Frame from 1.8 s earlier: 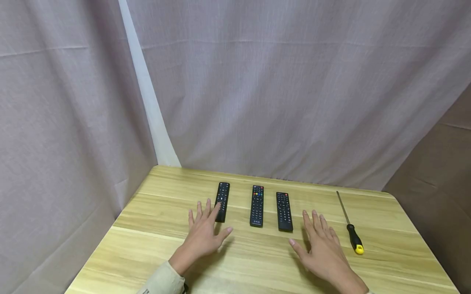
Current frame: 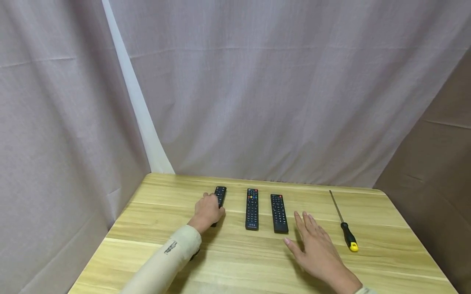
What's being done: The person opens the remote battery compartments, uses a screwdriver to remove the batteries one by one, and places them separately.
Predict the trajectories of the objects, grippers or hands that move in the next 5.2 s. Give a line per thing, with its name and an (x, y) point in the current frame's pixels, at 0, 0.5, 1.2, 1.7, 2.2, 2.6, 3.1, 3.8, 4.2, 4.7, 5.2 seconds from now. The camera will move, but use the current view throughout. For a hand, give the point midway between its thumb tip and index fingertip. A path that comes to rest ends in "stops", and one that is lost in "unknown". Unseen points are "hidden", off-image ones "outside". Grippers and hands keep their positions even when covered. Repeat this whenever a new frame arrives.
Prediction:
black battery cover: hidden hidden (224, 216) (230, 219) (234, 221) stops

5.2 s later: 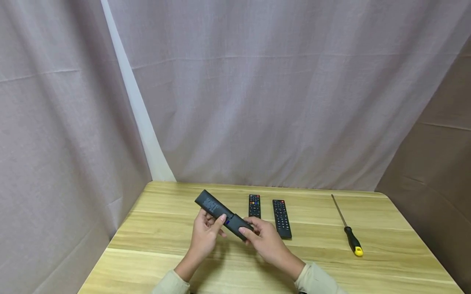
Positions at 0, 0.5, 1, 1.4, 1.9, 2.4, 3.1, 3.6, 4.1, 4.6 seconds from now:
black remote control: (222, 215) (201, 214) (195, 214) (192, 213) stops
black battery cover: (239, 227) (255, 228) (264, 224) (260, 224) (245, 234) (229, 242) (231, 239) (231, 236) (231, 227) (232, 224)
blue and white battery: hidden (214, 227) (208, 228) (206, 225) (206, 227) (206, 224) stops
blue and white battery: hidden (216, 224) (209, 224) (208, 222) (208, 223) (207, 221) stops
left hand: (231, 211) (212, 213) (206, 213) (204, 213) (203, 213) stops
right hand: (247, 223) (262, 225) (270, 229) (268, 229) (249, 232) (236, 245) (237, 250) (241, 246) (244, 236) (245, 231)

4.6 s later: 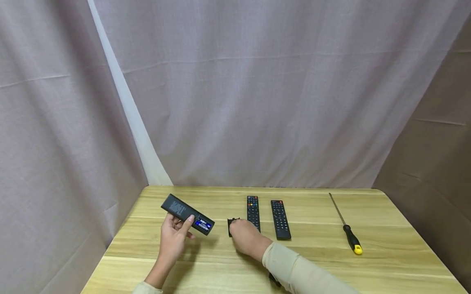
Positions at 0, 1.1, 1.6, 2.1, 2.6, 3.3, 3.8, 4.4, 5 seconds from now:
right hand: (244, 234) (242, 232) (253, 223) (277, 231) (285, 235) (340, 229) (356, 230) (356, 235) (353, 232)

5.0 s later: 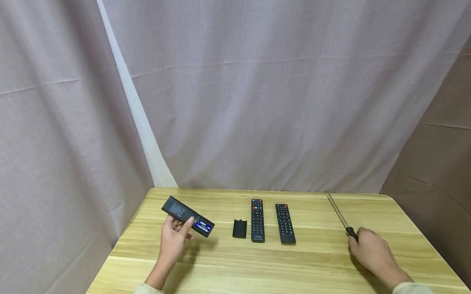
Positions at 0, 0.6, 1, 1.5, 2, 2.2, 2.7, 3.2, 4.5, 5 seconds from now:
black remote control: (188, 216) (194, 213) (197, 212) (195, 209) (199, 206) (199, 206) (199, 206) (203, 207) (197, 208) (197, 209)
black and yellow screwdriver: (347, 228) (316, 224) (293, 223) (277, 231) (267, 236) (267, 237) (265, 237) (260, 238) (265, 233) (264, 235)
blue and white battery: (202, 228) (208, 225) (211, 223) (211, 218) (214, 215) (214, 215) (215, 216) (218, 215) (213, 214) (213, 214)
blue and white battery: (204, 225) (210, 222) (213, 220) (212, 215) (216, 212) (216, 212) (216, 213) (219, 212) (214, 211) (214, 210)
left hand: (198, 215) (204, 212) (207, 210) (205, 206) (209, 203) (209, 203) (209, 204) (214, 205) (206, 204) (206, 204)
right hand: (360, 237) (330, 233) (307, 230) (293, 236) (285, 241) (285, 242) (282, 241) (276, 243) (282, 235) (281, 236)

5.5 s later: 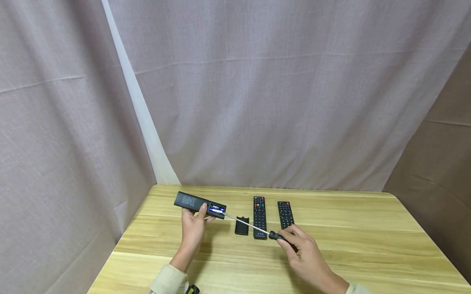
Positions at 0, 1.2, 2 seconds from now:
black remote control: (200, 205) (206, 203) (209, 202)
blue and white battery: (216, 211) (219, 215) (229, 216)
left hand: (210, 202) (216, 201) (220, 200)

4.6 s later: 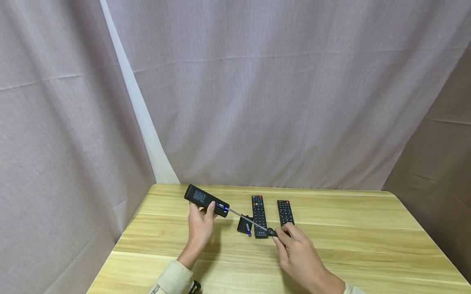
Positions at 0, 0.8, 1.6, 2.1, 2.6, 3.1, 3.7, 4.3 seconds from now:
black and yellow screwdriver: (266, 229) (266, 226) (270, 228) (270, 230) (271, 233) (272, 237) (277, 233) (276, 232)
blue and white battery: (222, 207) (223, 206) (222, 206) (220, 207) (223, 211) (226, 215) (233, 228) (233, 228)
right hand: (281, 234) (283, 229) (287, 230) (287, 232) (288, 235) (288, 239) (293, 236) (291, 234)

